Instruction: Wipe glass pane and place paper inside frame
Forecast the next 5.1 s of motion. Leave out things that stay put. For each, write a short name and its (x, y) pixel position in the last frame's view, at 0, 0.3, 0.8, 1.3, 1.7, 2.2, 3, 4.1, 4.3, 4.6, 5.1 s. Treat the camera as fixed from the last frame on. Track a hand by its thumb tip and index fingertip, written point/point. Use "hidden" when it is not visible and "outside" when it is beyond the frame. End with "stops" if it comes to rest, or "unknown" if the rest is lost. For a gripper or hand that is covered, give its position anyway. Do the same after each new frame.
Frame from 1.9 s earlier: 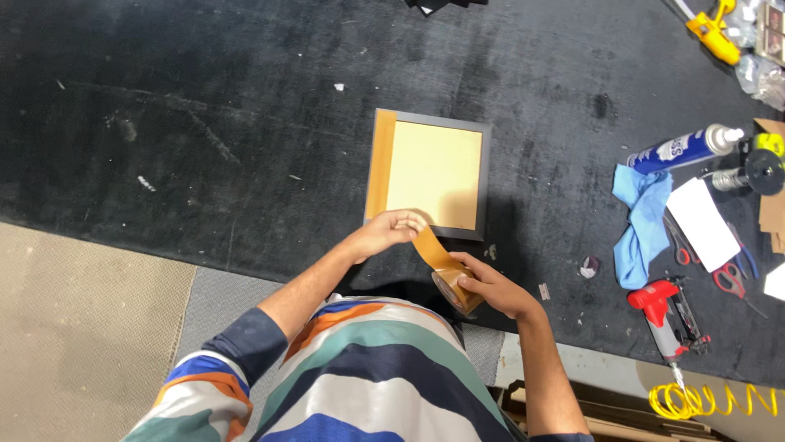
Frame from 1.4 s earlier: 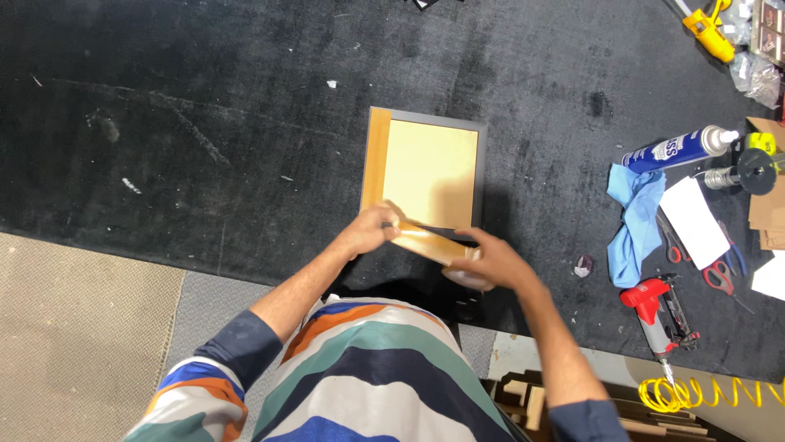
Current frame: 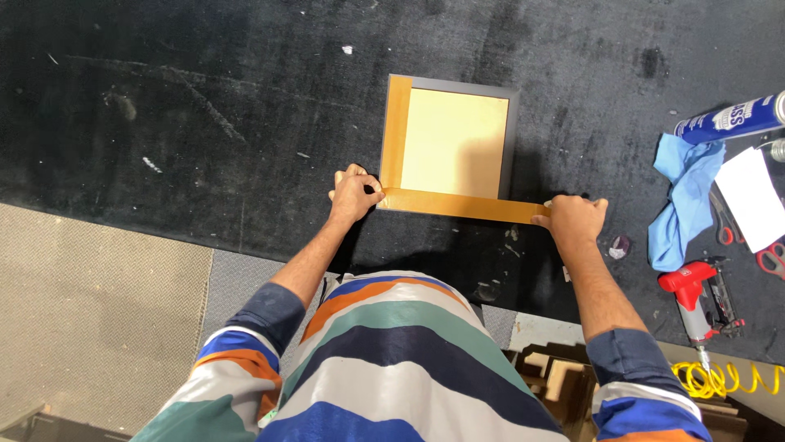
roll of brown tape: (569, 217) (570, 219) (568, 220) (568, 217) (570, 213) (574, 213) (570, 211) (570, 211) (570, 211) (570, 211) (583, 207)
small razor blade: (565, 274) (565, 274) hidden hidden hidden hidden (566, 270) (501, 194) (497, 206) (509, 233) (559, 268)
left hand: (382, 199)/(379, 195) (382, 201)/(378, 196) (383, 201)/(375, 169) (382, 201)/(375, 169) (485, 245)/(506, 207) (381, 228)/(395, 195) (435, 225)/(459, 199) (452, 213)/(480, 207) (452, 214)/(479, 207) (461, 213)/(483, 204) (475, 201)/(491, 194)
right hand: (536, 219)/(558, 214) (536, 219)/(558, 215) (535, 221)/(556, 215) (548, 214)/(554, 213) (556, 208)/(548, 212) (558, 208)/(554, 206) (558, 270)/(564, 271) (499, 198)/(501, 193) (497, 209)/(498, 204) (512, 247)/(510, 240) (555, 193)/(571, 188)

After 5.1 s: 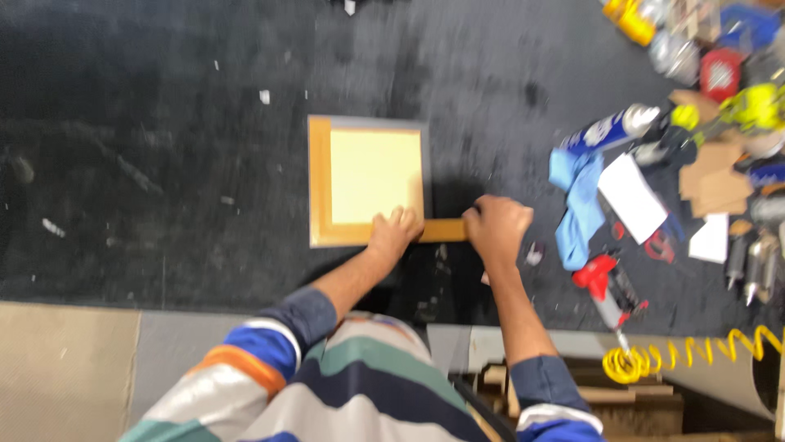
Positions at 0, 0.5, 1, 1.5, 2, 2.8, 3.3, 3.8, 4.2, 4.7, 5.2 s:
square picture frame: (369, 182) (370, 190) (368, 197) (345, 173) stops
roll of brown tape: (497, 226) (483, 241) (487, 245) (398, 302) (397, 281) (476, 208) (470, 213) stops
left hand: (407, 233)/(420, 224) (410, 243)/(422, 231) (356, 258)/(373, 260) (330, 253)/(335, 233) (344, 263)/(344, 255) (296, 226)/(291, 222) (290, 232)/(289, 227) (288, 235)/(288, 230) (288, 236)/(274, 213) (288, 236)/(278, 214) (409, 254)/(418, 217)
right hand: (472, 217)/(483, 211) (464, 228)/(454, 223) (495, 229)/(485, 205) (385, 297)/(372, 278) (385, 276)/(368, 258) (447, 221)/(463, 207) (445, 224)/(457, 208) (443, 224)/(456, 210) (443, 225)/(457, 211) (441, 218)/(456, 212) (441, 218)/(455, 213)

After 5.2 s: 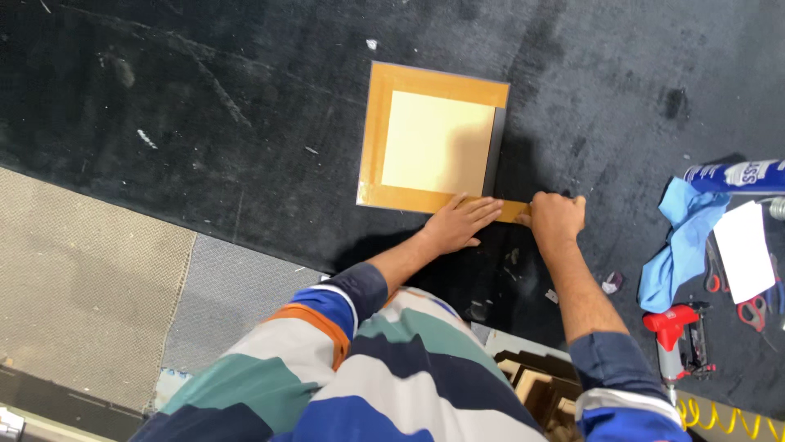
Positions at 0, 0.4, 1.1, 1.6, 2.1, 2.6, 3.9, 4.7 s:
square picture frame: (433, 141) (433, 141) (430, 140) (429, 139) (429, 139) (429, 139) (430, 136) (416, 142)
roll of brown tape: (552, 215) (552, 214) (555, 211) (555, 211) (555, 211) (555, 211) (546, 232) (460, 291)
small razor blade: (552, 296) (552, 296) (547, 297) (525, 277) (483, 196) (479, 199) (519, 282) (519, 282)
left hand: (477, 244)/(500, 209) (376, 225)/(385, 192) (432, 238)/(450, 200) (438, 223)/(473, 205) (451, 210)/(472, 199) (454, 211)/(471, 198) (470, 201)/(482, 194) (377, 202)/(387, 197)
right hand: (522, 214)/(540, 212) (521, 218)/(541, 213) (543, 301)/(551, 297) (521, 282)/(530, 276) (484, 200)/(487, 192) (480, 203)/(481, 199) (542, 229)/(527, 205) (456, 283)/(441, 262)

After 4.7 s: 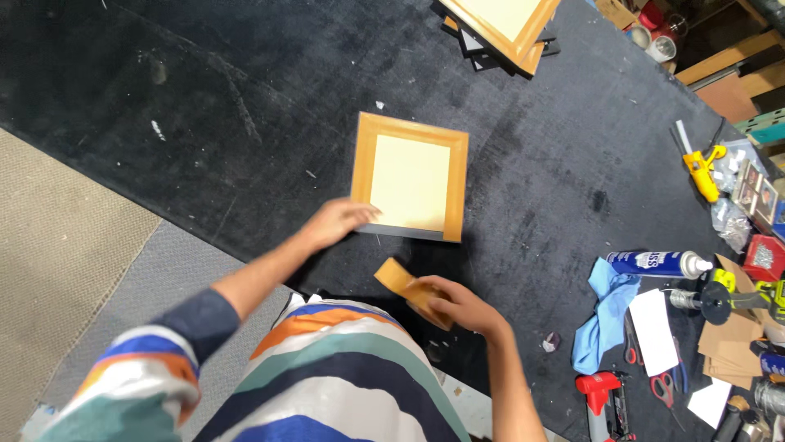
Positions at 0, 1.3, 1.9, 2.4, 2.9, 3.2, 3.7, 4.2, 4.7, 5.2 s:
roll of brown tape: (430, 306) (527, 241) (521, 238) (516, 235) (517, 237) (518, 239) (518, 239) stops
small razor blade: (477, 319) (477, 319) (477, 319) (477, 319) (477, 319) (477, 319) (477, 319) (477, 319) (480, 316) (478, 256)
left hand: (365, 221)/(375, 220) (354, 213)/(353, 210) (348, 219)/(349, 216) (349, 220)/(346, 217) (348, 220)/(346, 214) (351, 222)/(348, 184) (452, 260)/(473, 228) (351, 246)/(365, 215) (396, 256)/(412, 225) (423, 248)/(452, 230)
right hand: (427, 300)/(415, 281) (500, 246)/(516, 237) (505, 238)/(506, 233) (511, 227)/(505, 232) (500, 237)/(507, 234) (506, 233)/(508, 235) (500, 235)/(507, 235) (509, 221)/(509, 221) (479, 326)/(490, 324) (471, 267)/(478, 260)

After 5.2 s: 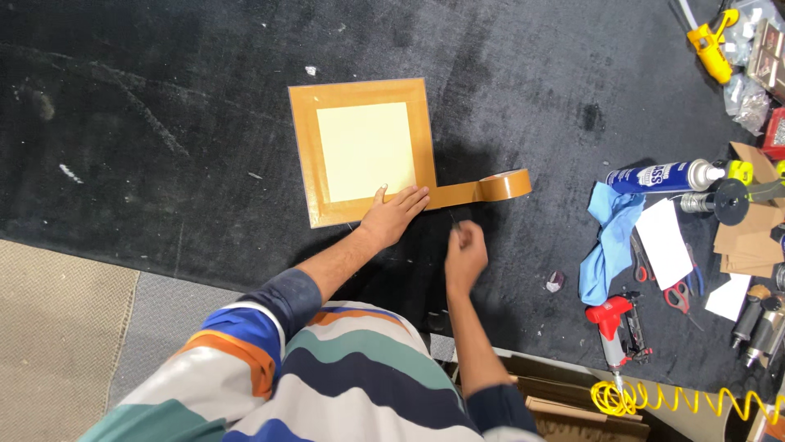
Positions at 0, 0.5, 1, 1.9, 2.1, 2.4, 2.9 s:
roll of brown tape: (505, 185) (505, 185) (505, 185) (522, 203) (569, 224) (574, 249) (574, 260)
small razor blade: (456, 227) (439, 183) (439, 197) (538, 178) (538, 196) (538, 222) (537, 261)
left hand: (401, 223)/(427, 197) (402, 215)/(428, 196) (400, 217)/(428, 196) (414, 209)/(434, 194) (418, 207)/(435, 192) (410, 218)/(423, 190) (315, 240)/(292, 210)
right hand: (454, 234)/(460, 226) (441, 190)/(441, 180) (442, 202)/(441, 193) (532, 181)/(539, 179) (540, 218)/(542, 208) (532, 240)/(552, 220) (409, 203)/(435, 178)

